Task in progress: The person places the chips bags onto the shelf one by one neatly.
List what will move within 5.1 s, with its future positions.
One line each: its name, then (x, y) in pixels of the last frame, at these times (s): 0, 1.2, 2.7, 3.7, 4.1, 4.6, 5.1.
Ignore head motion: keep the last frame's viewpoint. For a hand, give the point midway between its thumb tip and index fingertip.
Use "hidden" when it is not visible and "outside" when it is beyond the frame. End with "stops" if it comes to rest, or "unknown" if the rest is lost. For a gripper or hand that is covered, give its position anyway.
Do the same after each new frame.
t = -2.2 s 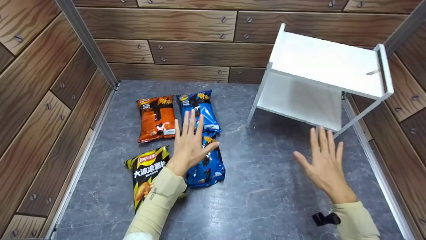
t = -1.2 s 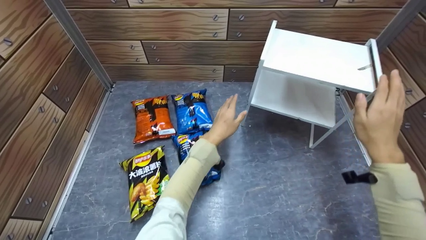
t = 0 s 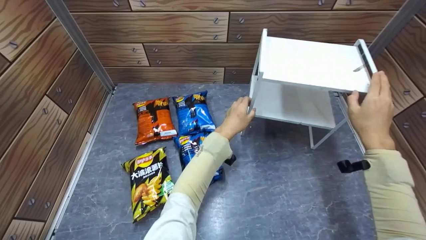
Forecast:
white two-tier shelf: (305, 82) (296, 86) (274, 88) stops
left hand: (259, 110) (252, 115) (229, 119) (229, 119) (212, 130) (219, 161) (219, 170)
right hand: (367, 85) (353, 91) (329, 89) stops

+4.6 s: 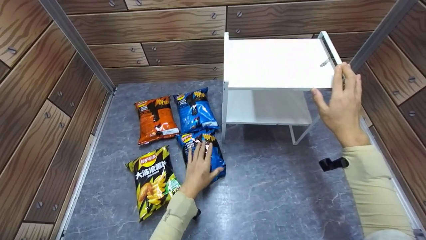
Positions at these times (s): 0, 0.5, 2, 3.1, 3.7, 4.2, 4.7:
left hand: (222, 157) (223, 166) (205, 150) (187, 151) (196, 162) (206, 159) (216, 165)

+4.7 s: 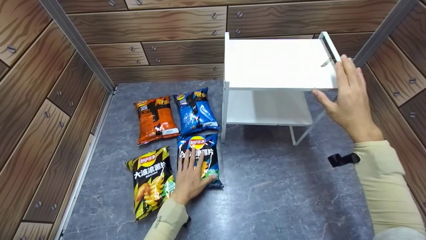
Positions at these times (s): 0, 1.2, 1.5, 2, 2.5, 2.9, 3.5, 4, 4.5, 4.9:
blue chips bag: (200, 161) (198, 158) (198, 155) (195, 150) (191, 141) (188, 115) (192, 87) (202, 70) (223, 58) (243, 52)
left hand: (216, 165) (212, 168) (205, 162) (196, 158) (190, 148) (185, 127) (194, 100) (205, 84) (226, 71) (246, 64)

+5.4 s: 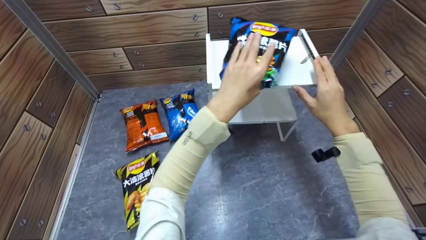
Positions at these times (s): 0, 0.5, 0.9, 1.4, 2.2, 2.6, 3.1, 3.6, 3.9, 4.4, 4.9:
blue chips bag: (258, 53) (281, 56) (288, 61) (291, 59) (289, 59) stops
left hand: (267, 65) (296, 63) (313, 66) (316, 74) (321, 70) (310, 63) (281, 64) (233, 62) (198, 73) unknown

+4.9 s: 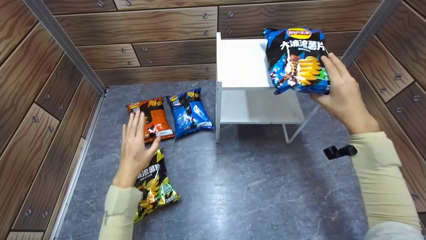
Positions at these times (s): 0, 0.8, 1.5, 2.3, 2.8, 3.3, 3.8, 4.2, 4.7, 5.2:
yellow and black chips bag: (150, 185) (149, 183) (164, 171) (177, 160) (184, 153) (185, 153) (184, 151) (183, 154) (181, 153) (181, 145)
left hand: (159, 128) (167, 170) (183, 164) unknown

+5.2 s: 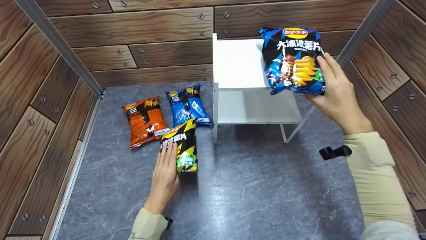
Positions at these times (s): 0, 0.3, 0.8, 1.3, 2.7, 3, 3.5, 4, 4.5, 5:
yellow and black chips bag: (178, 147) (176, 133) (173, 113) (172, 91) (239, 51) (246, 56) (247, 60) stops
left hand: (181, 157) (177, 145) (175, 125) (171, 106) (240, 61) (252, 66) (262, 79) (263, 77) (209, 62) (199, 91)

